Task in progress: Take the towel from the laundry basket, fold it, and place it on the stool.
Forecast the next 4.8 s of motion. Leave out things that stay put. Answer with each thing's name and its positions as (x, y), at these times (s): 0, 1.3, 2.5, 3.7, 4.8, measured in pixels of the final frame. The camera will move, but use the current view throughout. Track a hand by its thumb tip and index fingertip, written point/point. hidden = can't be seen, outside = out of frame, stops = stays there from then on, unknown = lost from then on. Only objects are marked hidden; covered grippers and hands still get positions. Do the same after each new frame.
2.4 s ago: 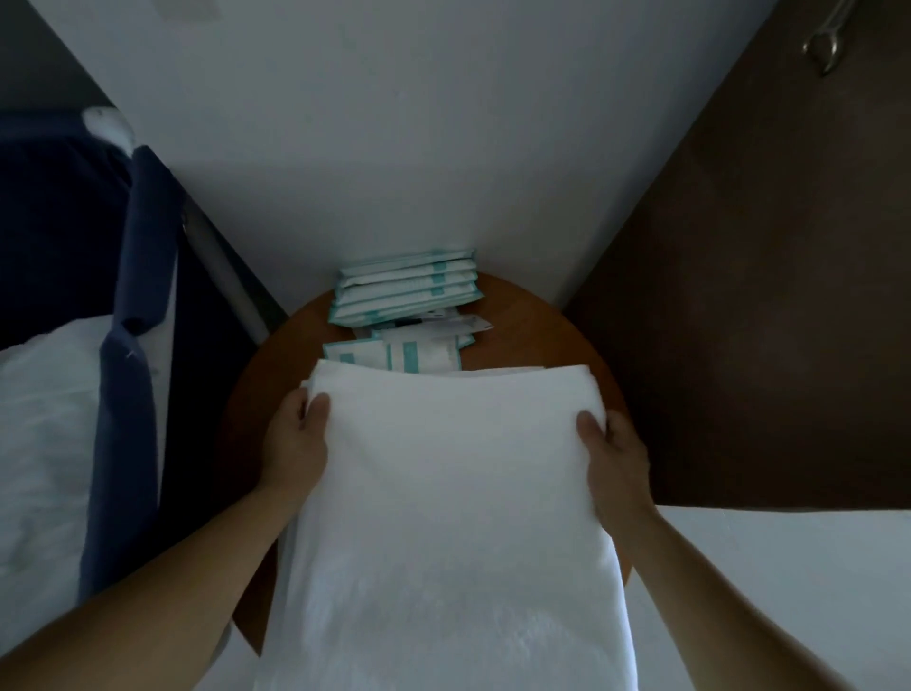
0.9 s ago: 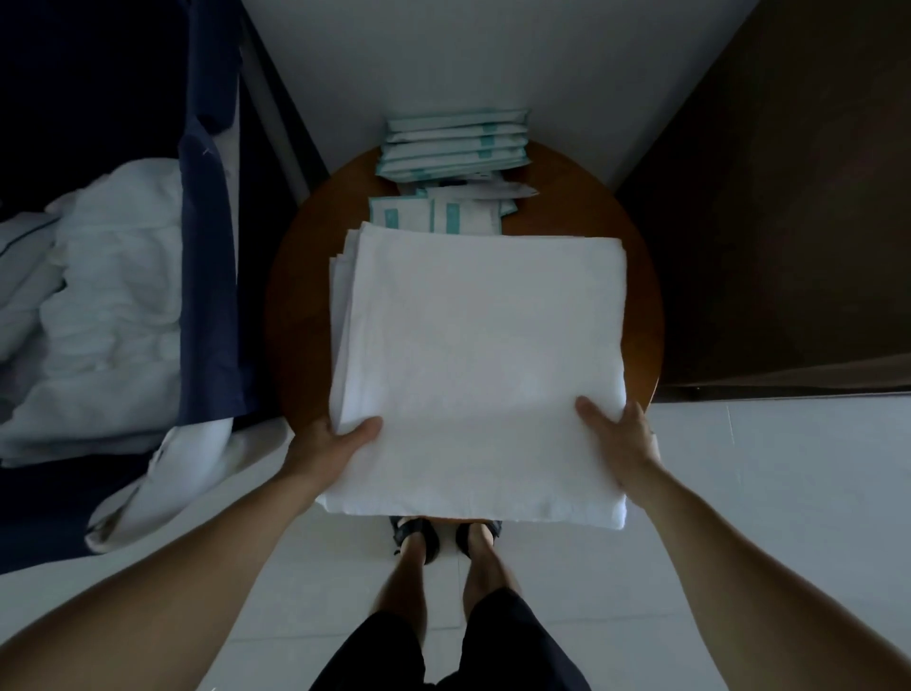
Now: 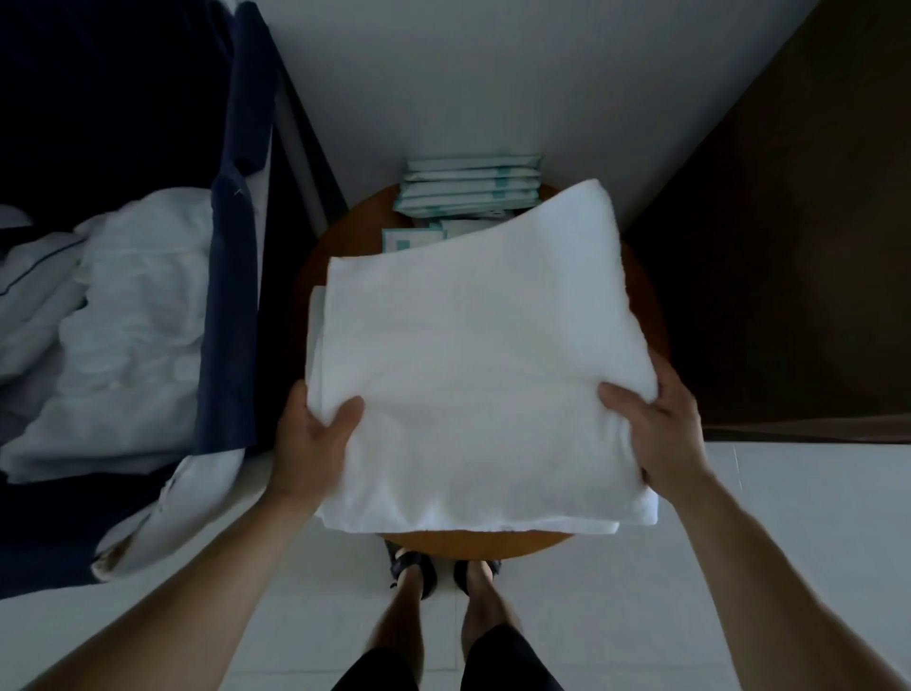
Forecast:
folded white towel: (484, 378) (479, 398) (487, 391) (491, 377) (491, 377)
left hand: (357, 400)/(342, 383) (374, 316)/(366, 308) (410, 439)/(361, 391) (453, 456)/(440, 393) outside
right hand: (597, 387)/(620, 344) (566, 344)/(588, 327) (602, 441)/(618, 463) (498, 453)/(522, 395) (90, 338)/(134, 283)

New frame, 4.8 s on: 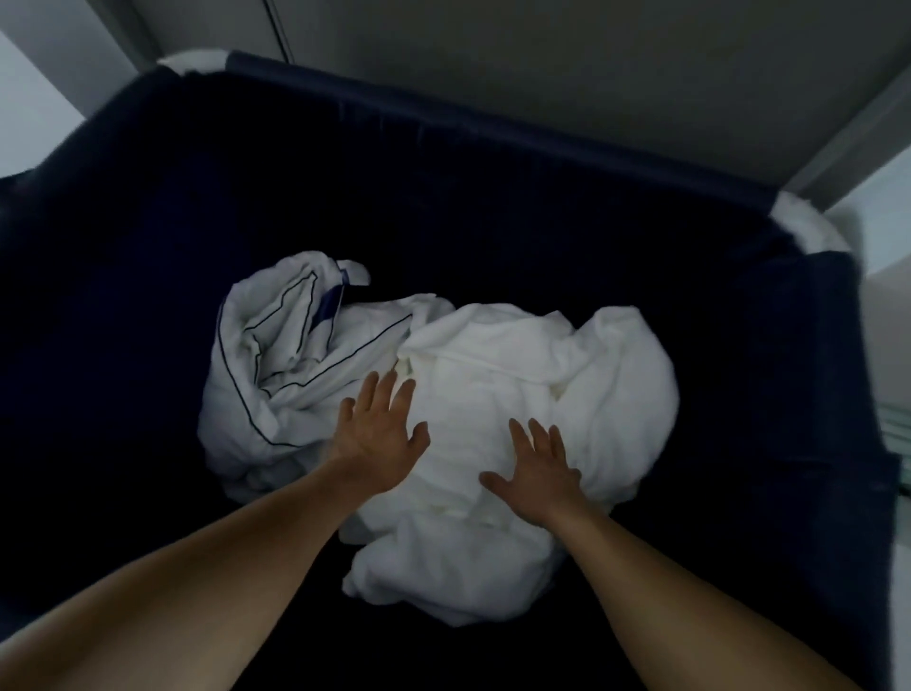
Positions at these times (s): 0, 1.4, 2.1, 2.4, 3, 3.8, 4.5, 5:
loose white towel: (512, 420) (826, 614) hidden hidden hidden hidden hidden hidden
left hand: (423, 419)/(404, 372) (895, 355)/outside unknown
right hand: (479, 471)/(515, 417) outside unknown

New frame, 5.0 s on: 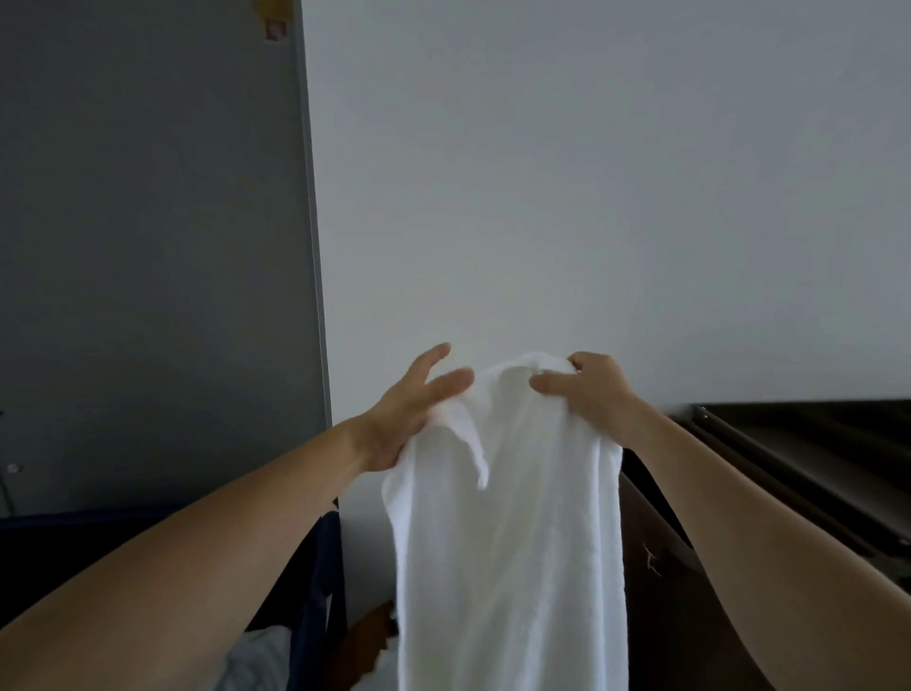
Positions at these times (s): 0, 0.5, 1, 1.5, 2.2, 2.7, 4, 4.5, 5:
loose white towel: (510, 527) (512, 539) (532, 547) (506, 549) (508, 554) (480, 498) (530, 538) (512, 517) (510, 518)
left hand: (474, 384)/(468, 360) (452, 398)/(488, 378) (460, 443)/(491, 394) (407, 376)/(417, 389) (502, 429)/(499, 436) (401, 278)/(401, 304) (495, 395)/(497, 399) (437, 383)/(418, 399) (495, 347)/(491, 352)
right hand: (530, 381)/(558, 389) (483, 451)/(481, 381) (505, 442)/(509, 442) (522, 444)/(534, 433) (499, 386)/(532, 417) (534, 446)/(540, 451) (534, 431)/(535, 420) (570, 408)/(555, 378) (527, 455)/(522, 430)

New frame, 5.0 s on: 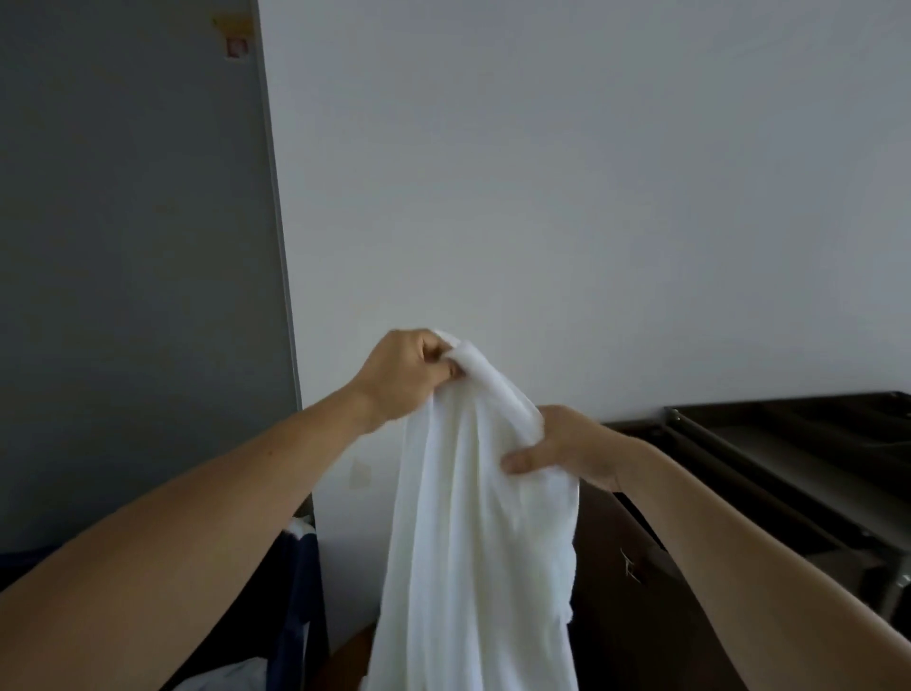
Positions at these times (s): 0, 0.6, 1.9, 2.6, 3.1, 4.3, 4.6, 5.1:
loose white towel: (481, 534) (513, 553) (473, 525) (468, 620) (541, 659) (470, 577) (455, 525) (476, 460)
left hand: (461, 362)/(458, 366) (504, 437)/(495, 434) (441, 367)/(406, 377) (395, 403)/(414, 399) (316, 422)/(333, 415) (460, 445)/(470, 429) (442, 365)/(452, 353) (415, 262)/(430, 268)
right hand: (496, 469)/(492, 443) (473, 383)/(493, 397) (566, 450)/(567, 462) (547, 464)/(532, 456) (625, 406)/(627, 436) (470, 431)/(470, 431) (463, 380)/(485, 401) (475, 304)/(494, 341)

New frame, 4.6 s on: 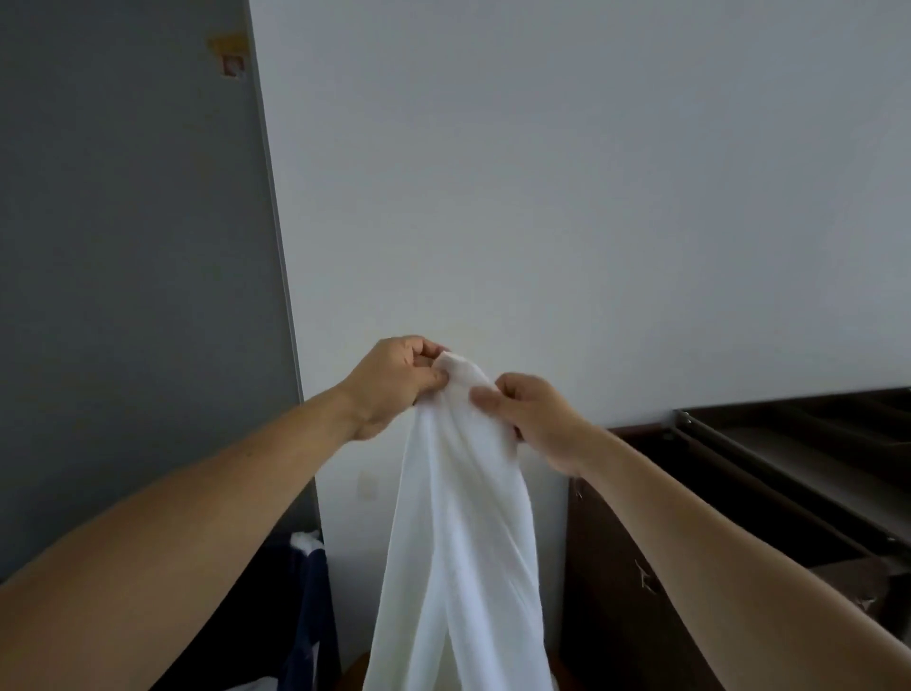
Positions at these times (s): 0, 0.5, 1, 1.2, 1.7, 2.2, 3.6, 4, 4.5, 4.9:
loose white towel: (463, 541) (481, 474) (467, 498) (461, 518) (462, 538) (445, 547) (426, 552) (419, 546) (441, 525) (429, 525)
left hand: (445, 376)/(454, 364) (413, 273)/(429, 278) (399, 257)/(419, 260) (357, 290)/(371, 293) (298, 321)/(305, 320) (434, 336)/(453, 338) (312, 313)/(329, 311) (356, 317)/(381, 306) (404, 301)/(436, 293) (358, 301)/(366, 281)
right hand: (466, 392)/(489, 413) (476, 314)/(496, 351) (556, 453)/(556, 456) (590, 467)/(587, 474) (637, 482)/(629, 487) (461, 404)/(455, 391) (535, 556)/(522, 552) (460, 530)/(459, 537) (484, 518)/(488, 523) (499, 508)/(510, 521)

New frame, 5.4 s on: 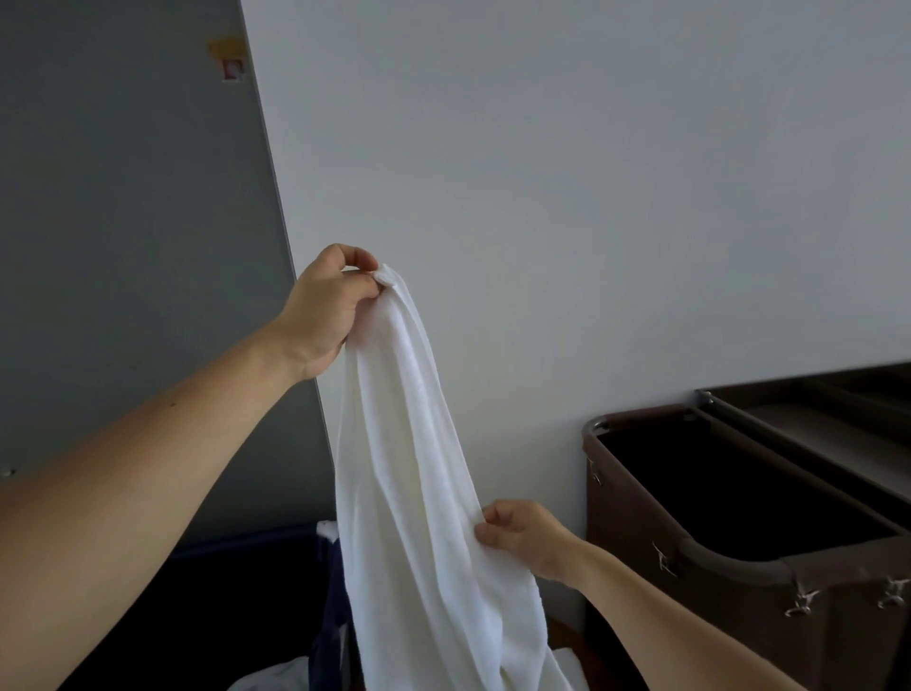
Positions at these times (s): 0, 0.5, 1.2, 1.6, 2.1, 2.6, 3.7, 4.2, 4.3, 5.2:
loose white towel: (427, 513) (425, 521) (423, 519) (416, 528) (446, 560) (449, 612) (466, 585) (438, 572) (434, 572) (458, 561)
left hand: (374, 285)/(377, 268) (368, 290)/(378, 277) (363, 290)/(354, 282) (315, 314)/(317, 301) (350, 370)/(358, 373) (451, 468)/(446, 468) (438, 416)/(427, 432) (359, 404)/(342, 428) (354, 407)/(335, 433) (360, 399)/(343, 425)
right hand: (472, 529)/(476, 537) (465, 532)/(473, 538) (476, 539)/(488, 541) (503, 518)/(510, 522) (493, 433)/(497, 435) (432, 451)/(454, 435) (523, 490)/(509, 496) (622, 497)/(613, 496) (608, 515)/(603, 503) (628, 471)/(637, 457)

